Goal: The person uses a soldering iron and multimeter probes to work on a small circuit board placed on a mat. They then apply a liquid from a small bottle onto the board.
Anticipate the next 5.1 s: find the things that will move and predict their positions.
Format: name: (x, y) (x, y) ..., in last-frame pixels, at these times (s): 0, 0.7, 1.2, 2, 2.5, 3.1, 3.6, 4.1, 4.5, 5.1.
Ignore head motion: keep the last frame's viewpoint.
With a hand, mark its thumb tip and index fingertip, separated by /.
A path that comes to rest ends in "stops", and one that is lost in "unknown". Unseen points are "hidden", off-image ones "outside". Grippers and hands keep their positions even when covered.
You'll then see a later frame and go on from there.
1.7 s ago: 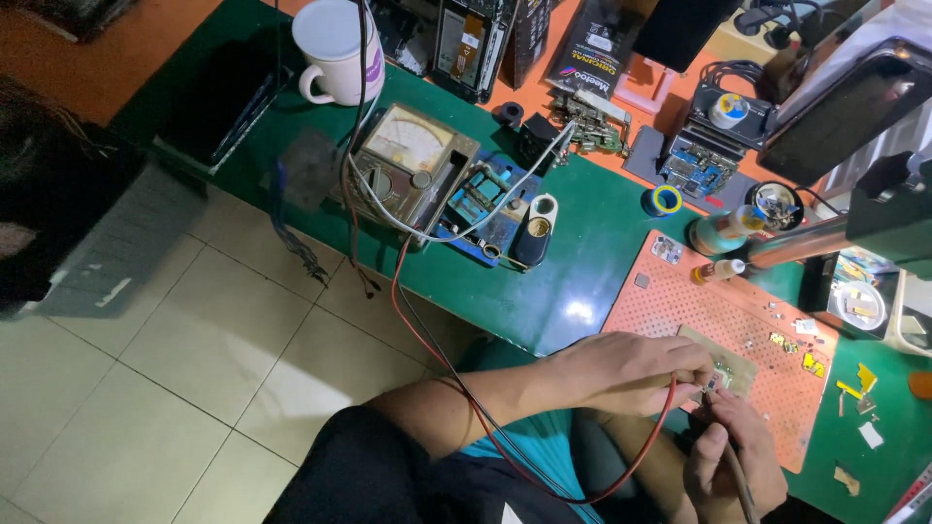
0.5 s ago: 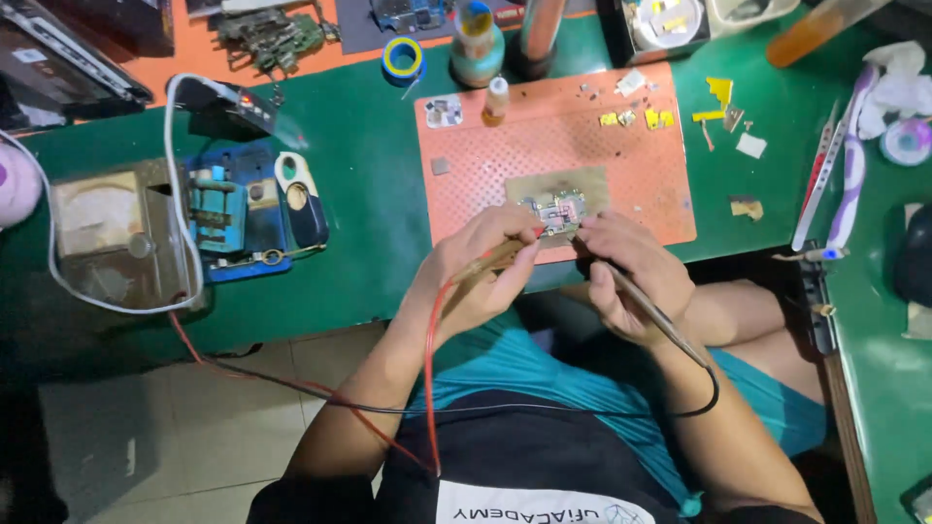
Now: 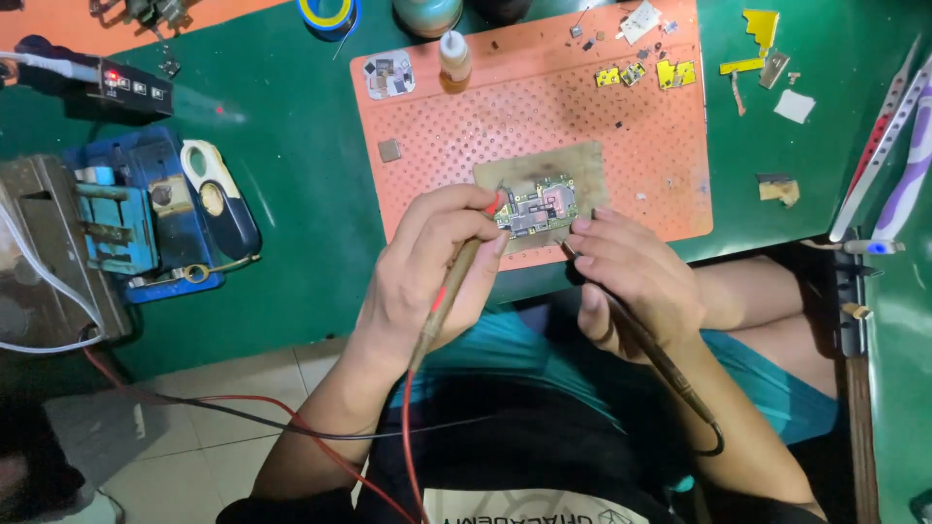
red multimeter probe: (453, 281) (468, 282) (465, 284) (489, 297) (486, 294) (486, 283) (443, 259) (443, 264) stops
black multimeter probe: (641, 335) (633, 339) (647, 343) (679, 377) (675, 376) (691, 372) (606, 339) (601, 338) stops
left hand: (498, 232)/(498, 228) (509, 236)/(488, 239) (510, 238)/(485, 233) (534, 259)/(511, 249) (530, 258)/(509, 251) (514, 228)/(501, 236) (504, 233)/(487, 226) (508, 242)/(491, 235) (507, 244)/(490, 238) (498, 249)/(485, 242)
right hand: (580, 293)/(576, 257) (577, 293)/(573, 266) (591, 300)/(581, 272) (631, 321)/(610, 287) (633, 325)/(613, 292) (621, 319)/(609, 285) (559, 288)/(556, 264) (563, 283)/(558, 261) (564, 278)/(558, 258) (560, 279)/(552, 263)

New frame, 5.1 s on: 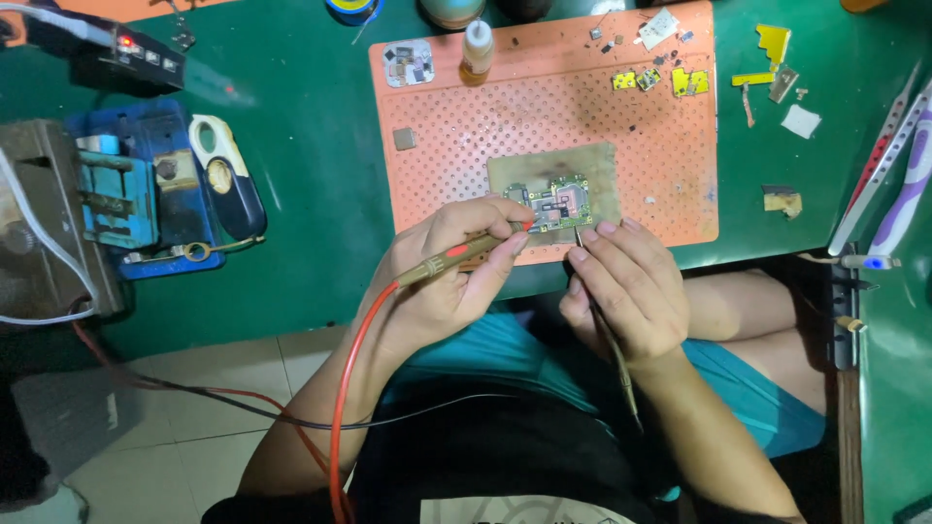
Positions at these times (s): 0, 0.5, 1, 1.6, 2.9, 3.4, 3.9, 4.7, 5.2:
red multimeter probe: (460, 253) (467, 255) (470, 253) (475, 255) (485, 290) (477, 282) (502, 274) (511, 278) (518, 268)
black multimeter probe: (609, 335) (600, 344) (599, 345) (598, 346) (594, 359) (639, 334) (642, 316) (640, 318) (633, 331)
left hand: (518, 237)/(506, 229) (508, 259)/(500, 225) (509, 262)/(503, 224) (512, 259)/(504, 223) (525, 294)/(526, 264) (531, 279)/(518, 264) (554, 264)/(544, 253) (564, 270)/(553, 255) (559, 286)/(550, 244)
right hand: (573, 273)/(566, 257) (570, 291)/(567, 265) (569, 293)/(564, 266) (567, 295)/(563, 268) (555, 309)/(549, 278) (594, 283)/(597, 248) (598, 262)/(593, 234) (595, 262)/(594, 237) (591, 270)/(591, 240)

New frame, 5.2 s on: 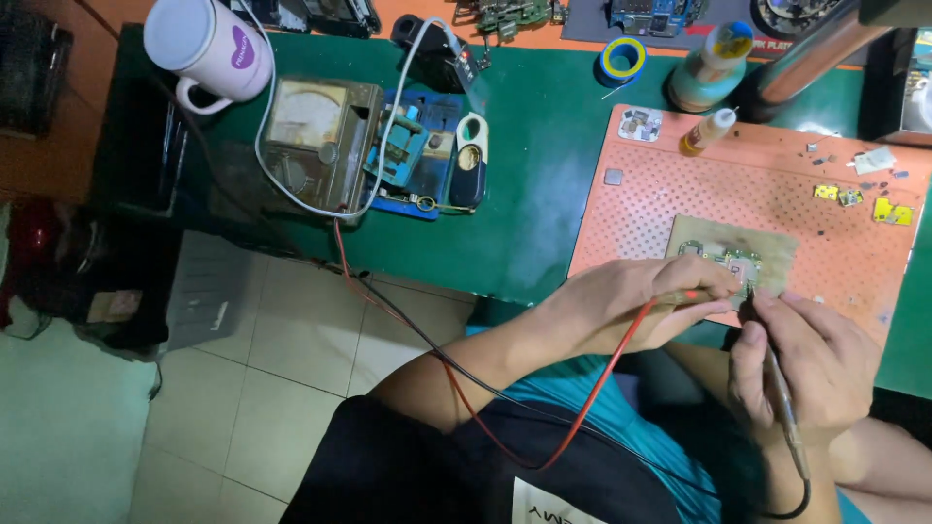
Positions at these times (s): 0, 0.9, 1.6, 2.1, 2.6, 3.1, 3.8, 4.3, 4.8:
red multimeter probe: (687, 297) (671, 303) (671, 308) (670, 271) (683, 261) (690, 263) stops
left hand: (721, 324)/(728, 285) (720, 276)/(709, 266) (732, 277)/(712, 278) (724, 269)/(724, 258) (734, 281)/(730, 260) (741, 280)/(739, 259) (741, 280)/(738, 259) (734, 278)/(730, 261) (728, 280)/(727, 263)
right hand: (756, 322)/(760, 299) (764, 333)/(783, 300) (764, 329)/(780, 300) (756, 337)/(780, 318) (730, 329)/(738, 307) (731, 328)/(741, 306) (735, 325)/(741, 306) (736, 321)/(741, 304) (741, 320)/(746, 303)

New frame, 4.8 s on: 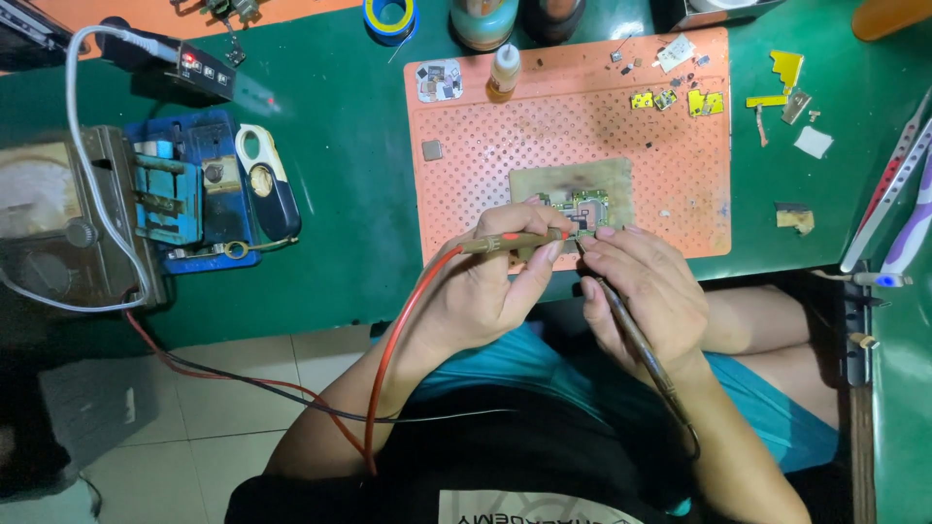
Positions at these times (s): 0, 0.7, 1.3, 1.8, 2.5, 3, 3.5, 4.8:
black multimeter probe: (635, 335) (633, 339) (650, 340) (654, 342) (654, 341) (647, 335) (645, 343) (668, 321)
left hand: (552, 247)/(544, 230) (549, 260)/(543, 231) (566, 247)/(554, 231) (575, 248)/(560, 236) (558, 261)/(549, 237) (567, 253)/(551, 234) (552, 252)/(541, 238) (547, 251)/(541, 237)
right hand: (582, 280)/(585, 257) (583, 284)/(584, 260) (598, 283)/(590, 256) (602, 282)/(597, 261) (604, 280)/(606, 265) (592, 290)/(589, 262) (582, 280)/(582, 258) (585, 268)/(585, 257)

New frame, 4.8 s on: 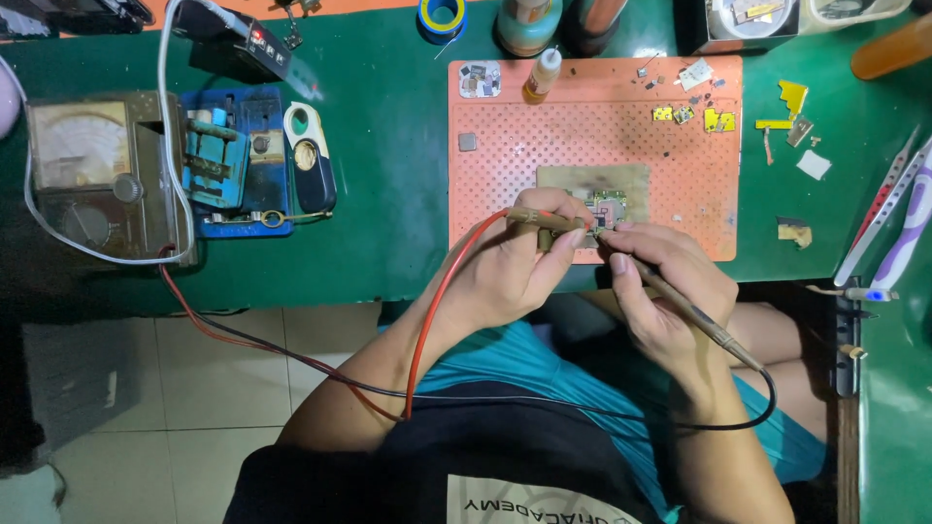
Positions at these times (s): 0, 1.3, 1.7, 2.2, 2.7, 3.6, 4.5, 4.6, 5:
right hand: (609, 251)/(610, 241) (617, 253)/(609, 247) (612, 253)/(611, 244) (613, 253)/(609, 241) (626, 255)/(621, 239) (629, 255)/(623, 242) (625, 257)/(621, 241) stops

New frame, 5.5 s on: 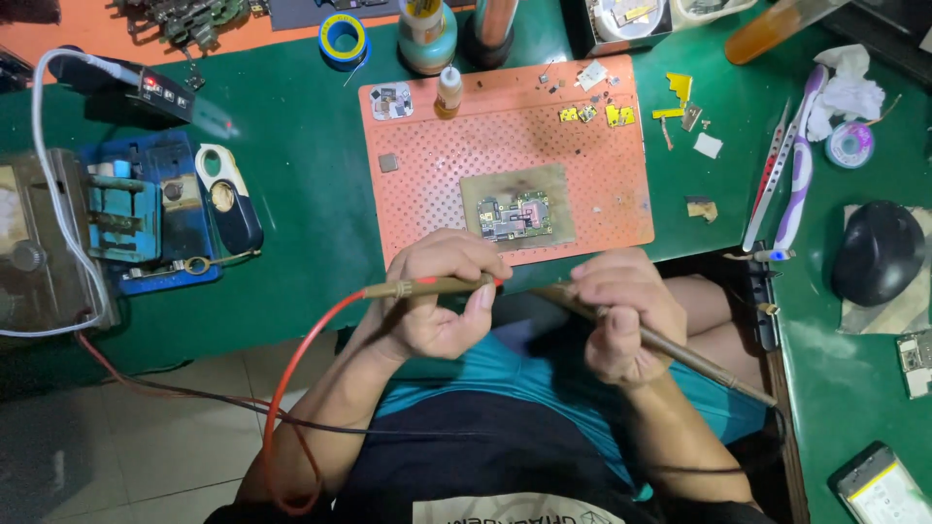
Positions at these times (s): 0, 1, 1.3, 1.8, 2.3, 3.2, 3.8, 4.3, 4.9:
red multimeter probe: (430, 285) (261, 413) hidden hidden hidden hidden hidden hidden hidden
small needle-tip bottle with white cap: (449, 92) (506, 114) (617, 234) (588, 257) (585, 260) (587, 260) (586, 258) (592, 258) (704, 194)
left hand: (506, 285)/(486, 276) (270, 421)/(273, 414) (313, 453)/(290, 426) (479, 219)/(471, 175) (477, 214)/(476, 171) (470, 220)/(466, 178) (470, 221)/(463, 180) (470, 224)/(461, 177) (485, 235)/(474, 194)
right hand: (619, 309)/(582, 298) (480, 128)/(503, 122) (591, 239)/(610, 211) (578, 264)/(591, 239) (574, 262)/(589, 245) (576, 261)/(589, 242) (576, 256)/(589, 243) (580, 257)/(596, 241) (689, 208)/(716, 174)

